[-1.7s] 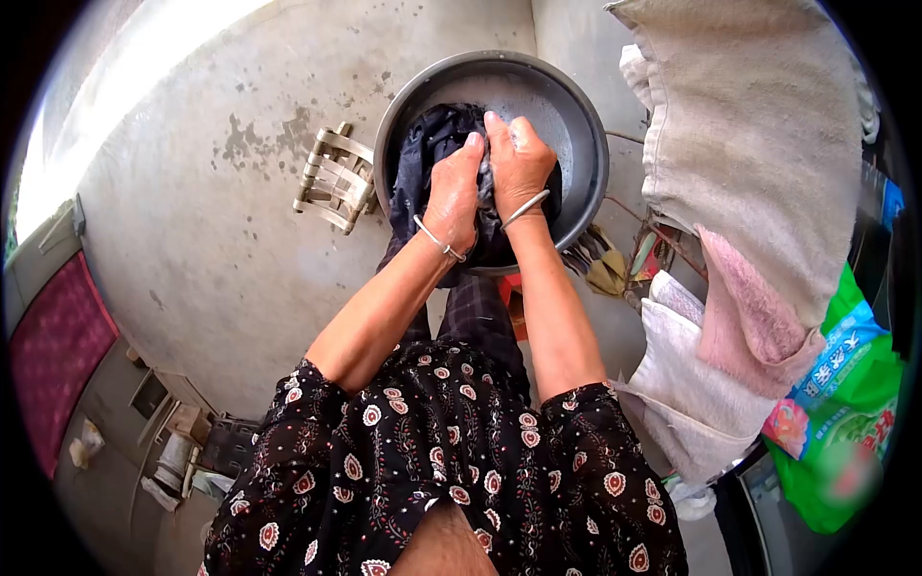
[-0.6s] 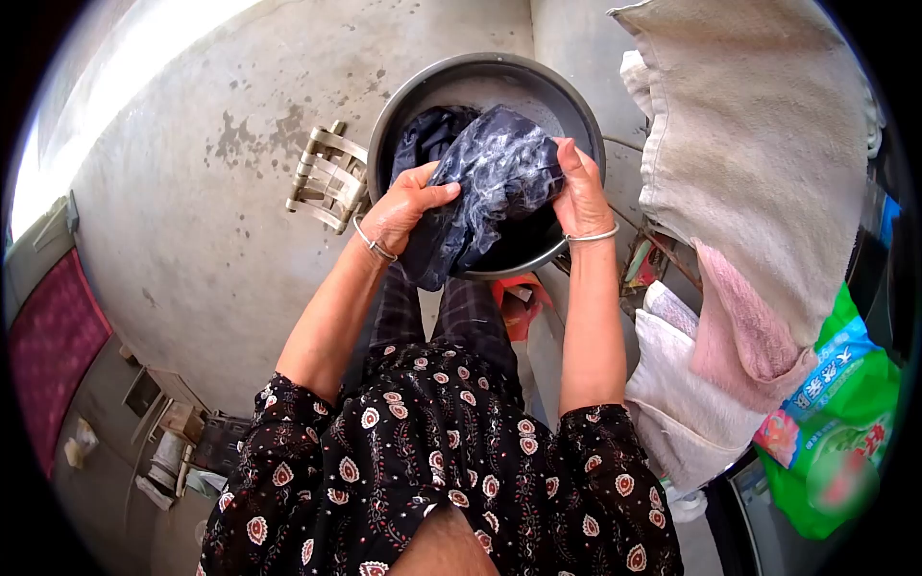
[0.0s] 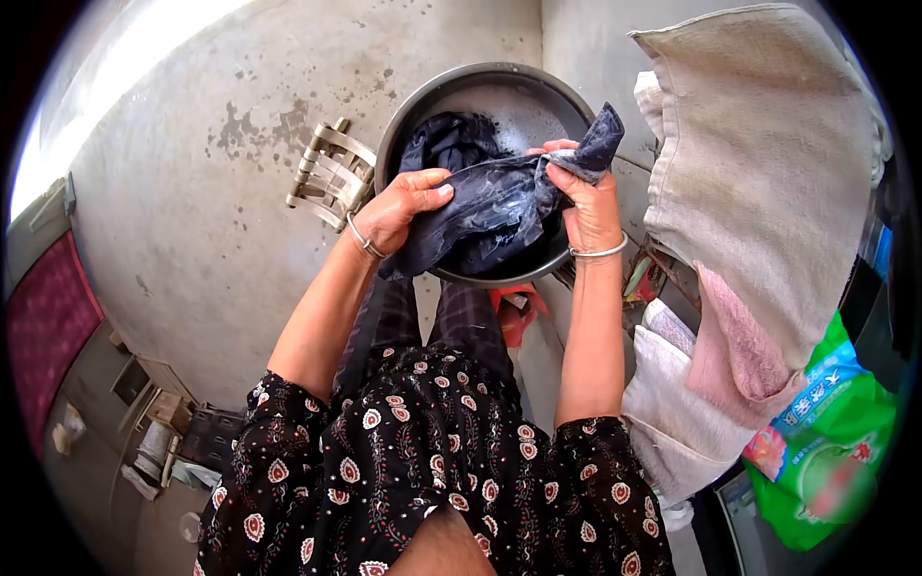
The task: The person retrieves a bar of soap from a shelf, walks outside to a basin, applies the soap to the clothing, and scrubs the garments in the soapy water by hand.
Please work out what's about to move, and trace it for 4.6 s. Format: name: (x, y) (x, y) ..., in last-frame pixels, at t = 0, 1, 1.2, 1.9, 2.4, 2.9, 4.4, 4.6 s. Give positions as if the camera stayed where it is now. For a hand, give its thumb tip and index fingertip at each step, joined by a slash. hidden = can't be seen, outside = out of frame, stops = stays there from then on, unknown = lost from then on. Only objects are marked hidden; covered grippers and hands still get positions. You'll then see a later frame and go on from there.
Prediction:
dark navy garment: (483, 194) (472, 149) (490, 162) (492, 172) (493, 169) (504, 189) (486, 150) (503, 169)
left hand: (456, 194)/(469, 189) (482, 138)/(481, 172) (478, 131)/(476, 163) (490, 141)/(495, 164) (494, 130)/(497, 159) (492, 176)/(513, 175) (506, 139)/(508, 160) (501, 126)/(507, 142)
right hand: (547, 167)/(553, 148) (477, 146)/(489, 150) (465, 163)/(485, 161) (470, 164)/(480, 169) (500, 142)/(510, 153) (567, 130)/(561, 139) (509, 139)/(515, 148) (504, 143)/(513, 149)

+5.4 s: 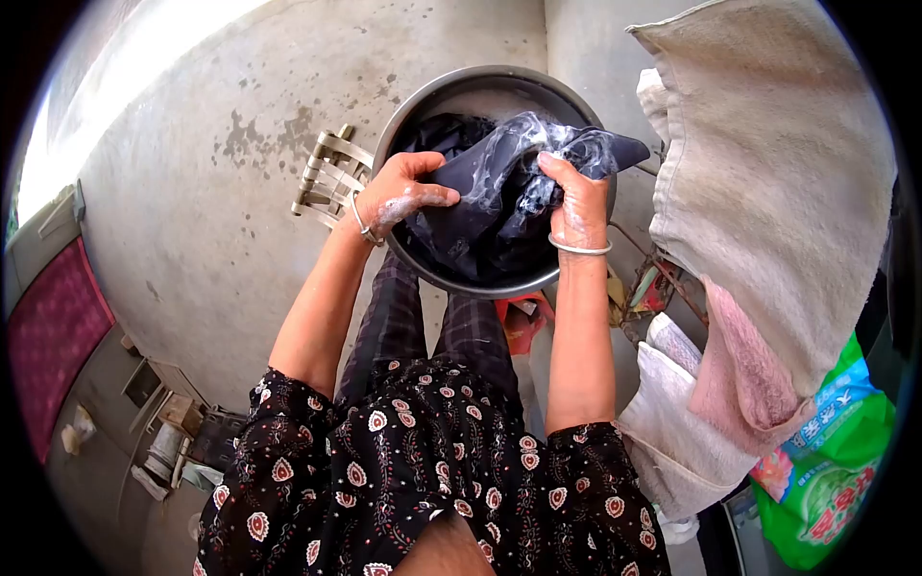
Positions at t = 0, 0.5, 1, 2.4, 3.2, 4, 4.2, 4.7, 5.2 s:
dark navy garment: (490, 194) (487, 189) (469, 172) (491, 180) (497, 197) (502, 187) (491, 209) (502, 179) (499, 184)
left hand: (456, 201)/(457, 185) (411, 212)/(440, 192) (477, 162)/(494, 166) (491, 157)/(501, 180) (497, 133)/(483, 125) (495, 123)/(498, 137) (490, 136)/(509, 150) (495, 144)/(501, 155) (481, 128)/(495, 142)
right hand: (543, 157)/(558, 137) (543, 144)/(561, 130) (475, 158)/(486, 161) (498, 155)/(504, 160) (525, 130)/(554, 132) (472, 153)/(489, 146) (495, 132)/(502, 143) (487, 137)/(500, 150) (482, 133)/(496, 140)

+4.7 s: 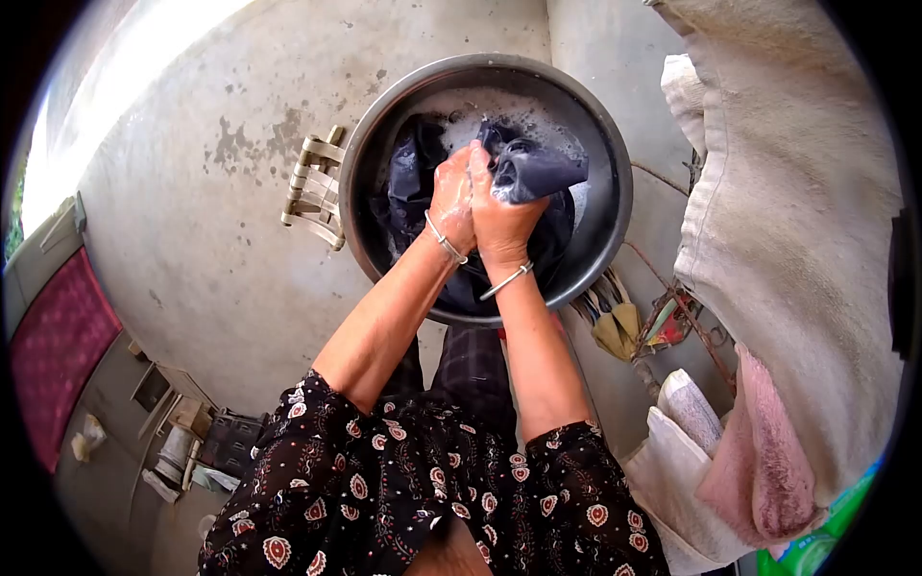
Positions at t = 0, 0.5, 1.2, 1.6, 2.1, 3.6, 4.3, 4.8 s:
dark navy garment: (497, 194) (493, 200) (482, 233) (487, 222) (495, 195) (494, 203) (503, 187) (492, 224)
left hand: (488, 152)/(496, 164) (472, 133)/(489, 150) (495, 144)/(484, 131) (492, 136)/(505, 133) (494, 148)/(497, 156) (492, 146)/(510, 151) (481, 144)/(491, 157) (508, 144)/(476, 145)
right hand: (476, 148)/(493, 162) (471, 143)/(488, 149) (516, 129)/(527, 140) (496, 133)/(506, 140) (472, 145)/(480, 163) (506, 124)/(506, 143) (475, 152)/(482, 163) (509, 134)/(541, 132)

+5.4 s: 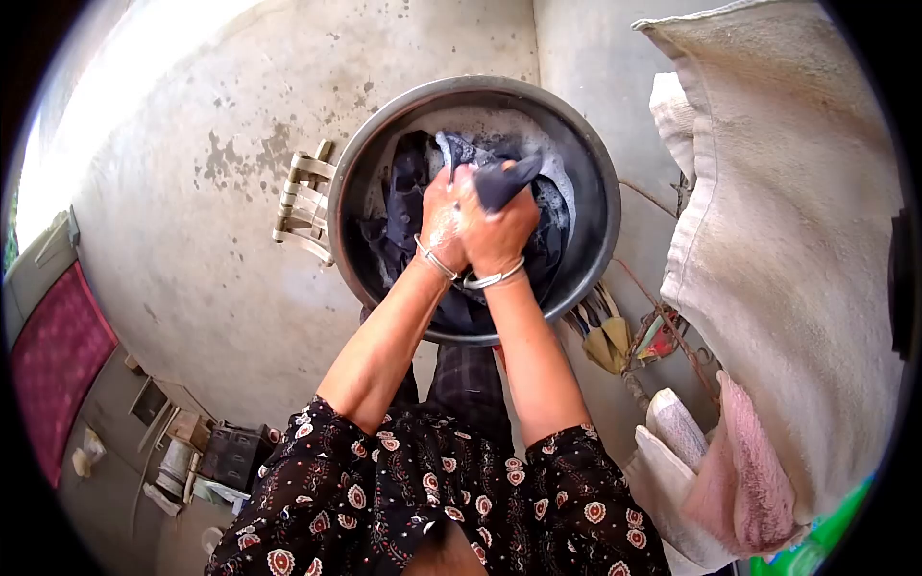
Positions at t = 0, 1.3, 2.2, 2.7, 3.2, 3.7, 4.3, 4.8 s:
dark navy garment: (487, 202) (474, 236) (454, 226) (480, 228) (467, 241) (477, 241) (474, 234) (475, 245)
left hand: (478, 175)/(483, 169) (485, 153)/(445, 155) (485, 179)/(490, 182) (456, 146)/(450, 163) (484, 146)/(469, 161) (433, 171)/(413, 152) (470, 264)/(462, 239) (484, 162)/(478, 156)
right hand: (459, 174)/(481, 176) (491, 147)/(534, 154) (500, 171)/(497, 179) (530, 150)/(555, 156) (477, 163)/(495, 164) (531, 173)/(542, 172) (471, 263)/(498, 250) (501, 178)/(507, 186)

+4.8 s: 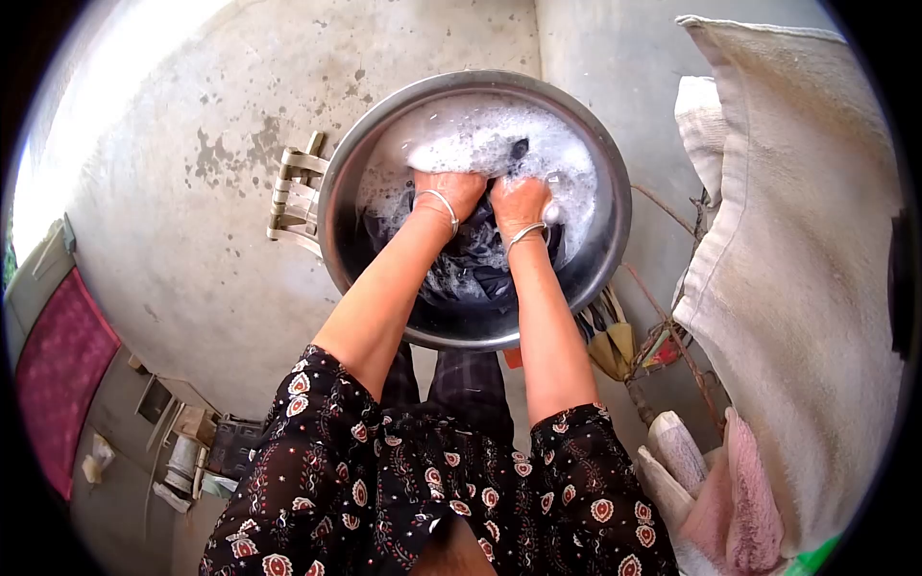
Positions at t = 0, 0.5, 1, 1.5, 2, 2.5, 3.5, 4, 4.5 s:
dark navy garment: (473, 252) (470, 253) (465, 263) (474, 228) (485, 250) (456, 252) (432, 262) (427, 260) (411, 286)
left hand: (481, 162)/(475, 155) (464, 281)/(455, 261) (463, 179)/(453, 186) (482, 285)/(479, 276) (464, 324)/(467, 314) (402, 257)/(419, 249) (323, 248)/(358, 225) (364, 288)/(378, 253) (312, 324)/(321, 254)
right hand: (501, 178)/(507, 186) (462, 294)/(488, 274) (486, 183)/(500, 187) (539, 253)/(545, 242) (566, 243)/(560, 230) (463, 322)/(456, 304) (473, 351)/(475, 343) (515, 253)/(522, 260) (586, 336)/(585, 346)

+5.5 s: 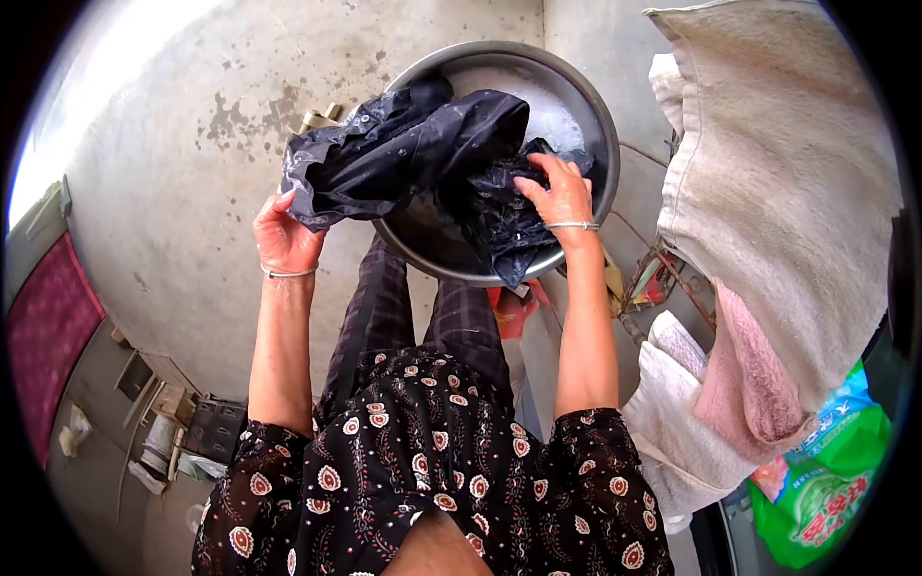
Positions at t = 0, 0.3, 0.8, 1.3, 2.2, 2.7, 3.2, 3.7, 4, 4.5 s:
dark navy garment: (439, 158) (440, 163) (422, 179) (450, 193) (511, 159) (492, 165) (481, 163) (486, 164) (473, 169) (469, 182)
left hand: (284, 196)/(300, 167) (285, 203)/(303, 175) (311, 234)/(324, 188) (371, 250)/(375, 210) (462, 238)/(467, 192) (513, 265)/(516, 218) (374, 208)/(404, 195) (382, 207)/(408, 203) (392, 189)/(380, 172) (405, 215)/(425, 198)
right hand: (519, 182)/(533, 160) (533, 204)/(538, 184) (561, 186)/(564, 168) (603, 232)/(607, 217) (654, 216)/(639, 190) (476, 313)/(488, 271) (575, 183)/(578, 182) (554, 171)/(554, 176) (467, 239)/(478, 246) (545, 209)/(553, 195)

